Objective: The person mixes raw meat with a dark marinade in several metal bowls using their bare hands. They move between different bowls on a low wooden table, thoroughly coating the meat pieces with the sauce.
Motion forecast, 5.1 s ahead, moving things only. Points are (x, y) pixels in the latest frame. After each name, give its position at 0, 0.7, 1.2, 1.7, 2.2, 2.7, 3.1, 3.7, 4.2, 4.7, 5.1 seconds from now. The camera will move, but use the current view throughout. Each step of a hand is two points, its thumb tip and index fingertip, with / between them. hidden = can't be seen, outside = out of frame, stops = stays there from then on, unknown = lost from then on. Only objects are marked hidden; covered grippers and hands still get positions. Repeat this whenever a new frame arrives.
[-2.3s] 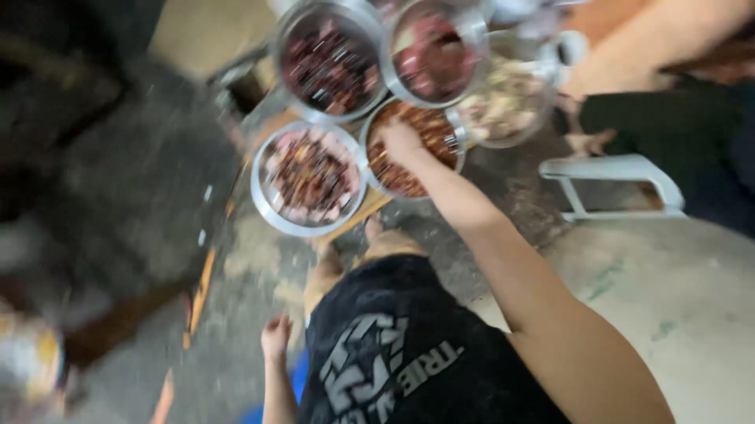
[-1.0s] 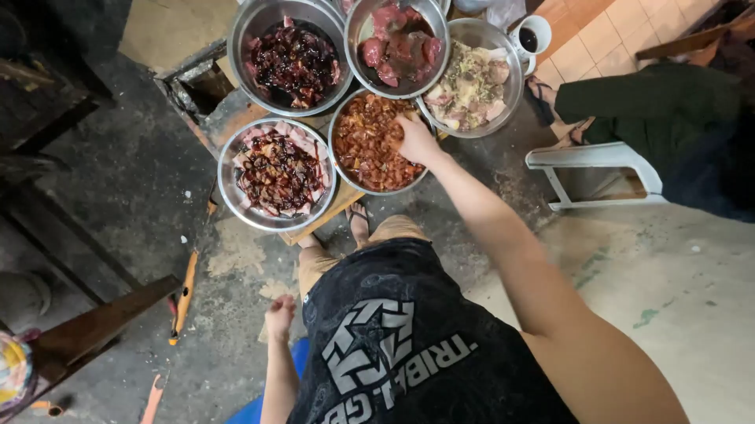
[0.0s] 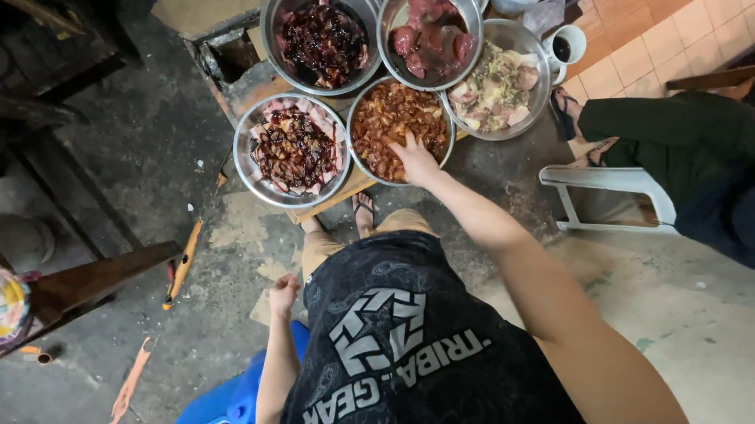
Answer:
left hand: (295, 273)/(293, 275) (295, 280)/(295, 283) (299, 285)/(299, 288) (291, 280)/(290, 283) (288, 285)/(286, 288) (276, 278)/(274, 281) (281, 273)/(279, 276) (291, 274)/(289, 277) (293, 274)/(291, 276) (293, 283)/(293, 286) (297, 281)/(297, 286)
right hand: (407, 175)/(387, 141) (385, 159)/(383, 131) (395, 147)/(384, 128) (384, 138)/(381, 114) (402, 135)/(399, 101) (399, 123)/(393, 105) (409, 130)/(420, 107) (419, 170)/(414, 138) (415, 146)/(402, 125) (413, 145)/(402, 120) (399, 135)/(399, 113)

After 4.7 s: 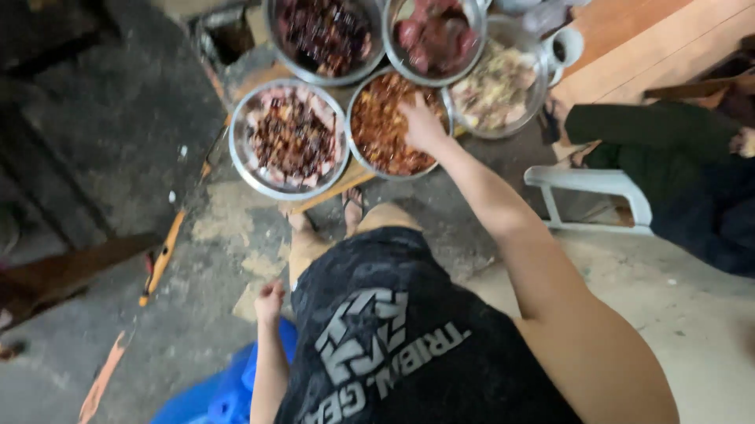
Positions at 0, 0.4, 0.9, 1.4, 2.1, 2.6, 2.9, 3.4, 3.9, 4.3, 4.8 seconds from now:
left hand: (281, 275)/(280, 279) (284, 273)/(284, 278) (284, 275)/(283, 279) (284, 277)/(283, 280) (270, 277)/(268, 285) (267, 268)/(266, 271) (272, 270)/(271, 271) (260, 264)/(260, 265) (237, 243)/(237, 249) (224, 233)/(223, 235) (232, 239)/(230, 241)
right hand: (409, 141)/(398, 115) (395, 129)/(396, 108) (387, 142)/(374, 117) (380, 131)/(373, 115) (383, 110)/(367, 89) (382, 123)/(373, 99) (398, 113)/(384, 85) (399, 125)/(402, 84) (406, 136)/(417, 112) (408, 160)/(416, 132) (401, 154)/(408, 137)

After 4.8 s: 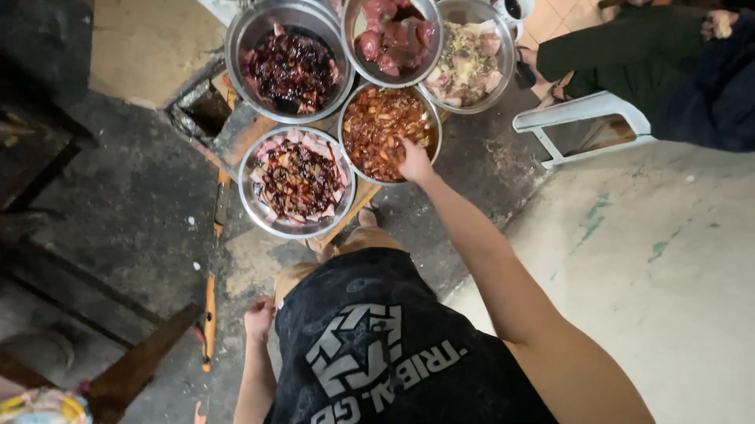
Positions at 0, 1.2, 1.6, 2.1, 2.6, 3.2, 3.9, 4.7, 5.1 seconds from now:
left hand: (273, 296)/(271, 298) (327, 304)/(327, 307) (333, 308)/(334, 311) (327, 307)/(329, 310) (326, 306)/(325, 309) (323, 296)/(322, 298) (335, 294)/(334, 297) stops
right hand: (399, 164)/(399, 145) (373, 150)/(362, 132) (374, 142)/(361, 126) (360, 143)/(354, 118) (379, 123)/(369, 103) (398, 142)/(401, 108) (409, 143)/(399, 125) (406, 160)/(390, 142) (397, 160)/(373, 144)

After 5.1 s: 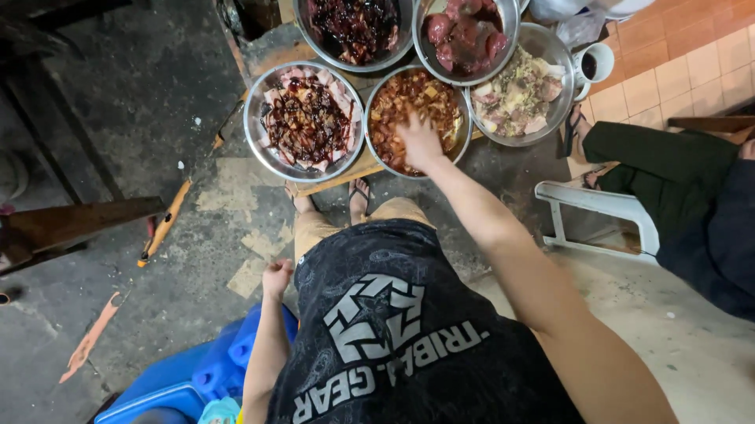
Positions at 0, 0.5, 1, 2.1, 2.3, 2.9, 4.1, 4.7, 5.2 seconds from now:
right hand: (412, 156)/(397, 130) (410, 137)/(404, 119) (411, 138)/(421, 119) (401, 133)/(387, 108) (403, 132)/(401, 102) (431, 149)/(440, 120) (396, 139)/(396, 113) (407, 151)/(411, 122) (432, 137)/(432, 117)

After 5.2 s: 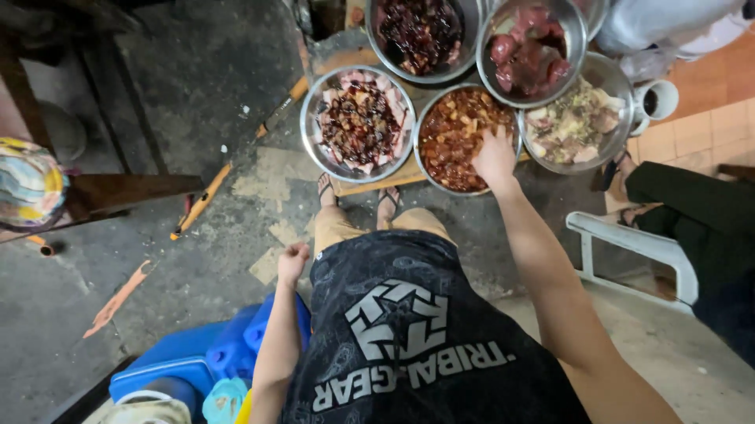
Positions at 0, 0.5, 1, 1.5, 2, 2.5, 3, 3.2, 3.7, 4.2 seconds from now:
left hand: (308, 242)/(306, 244) (277, 241)/(275, 243) (242, 234)/(241, 239) (221, 211)/(221, 213) (227, 214)/(228, 217) (225, 216)/(225, 218) (234, 223)/(234, 226) (243, 230)/(244, 233) (276, 248)/(276, 254) (283, 252)/(281, 256)
right hand: (477, 151)/(480, 131) (354, 149)/(362, 109) (345, 138)/(352, 101) (352, 159)/(368, 123) (342, 147)/(361, 114) (351, 148)/(384, 116) (339, 146)/(340, 107) (353, 141)/(347, 112) (350, 141)/(344, 120) (371, 141)/(365, 117)

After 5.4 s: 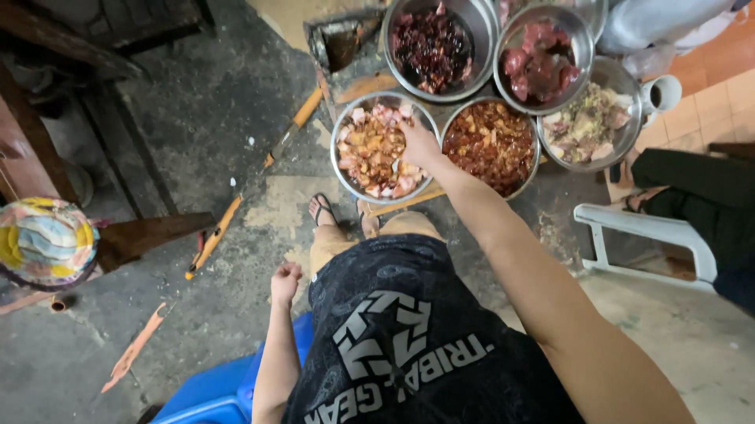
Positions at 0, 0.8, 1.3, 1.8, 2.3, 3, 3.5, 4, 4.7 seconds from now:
pink pork chunks with dark sauce: (381, 148) (384, 146) (387, 142) (389, 145) (389, 145) (394, 150) (395, 150) (390, 149) (395, 142)
left hand: (299, 261)/(296, 264) (309, 276)/(308, 280) (312, 283)/(311, 287) (307, 282)/(306, 286) (306, 272)/(303, 276) (262, 244)/(261, 247) (227, 228)/(229, 230) (220, 220)/(220, 221) (229, 220)/(226, 222)
right hand: (399, 156)/(395, 127) (367, 180)/(368, 146) (372, 170)/(355, 153) (387, 148)/(372, 126) (408, 162)/(401, 133) (395, 153)/(409, 141) (386, 160)/(405, 138) (381, 157)/(396, 143) (360, 167)/(372, 139)

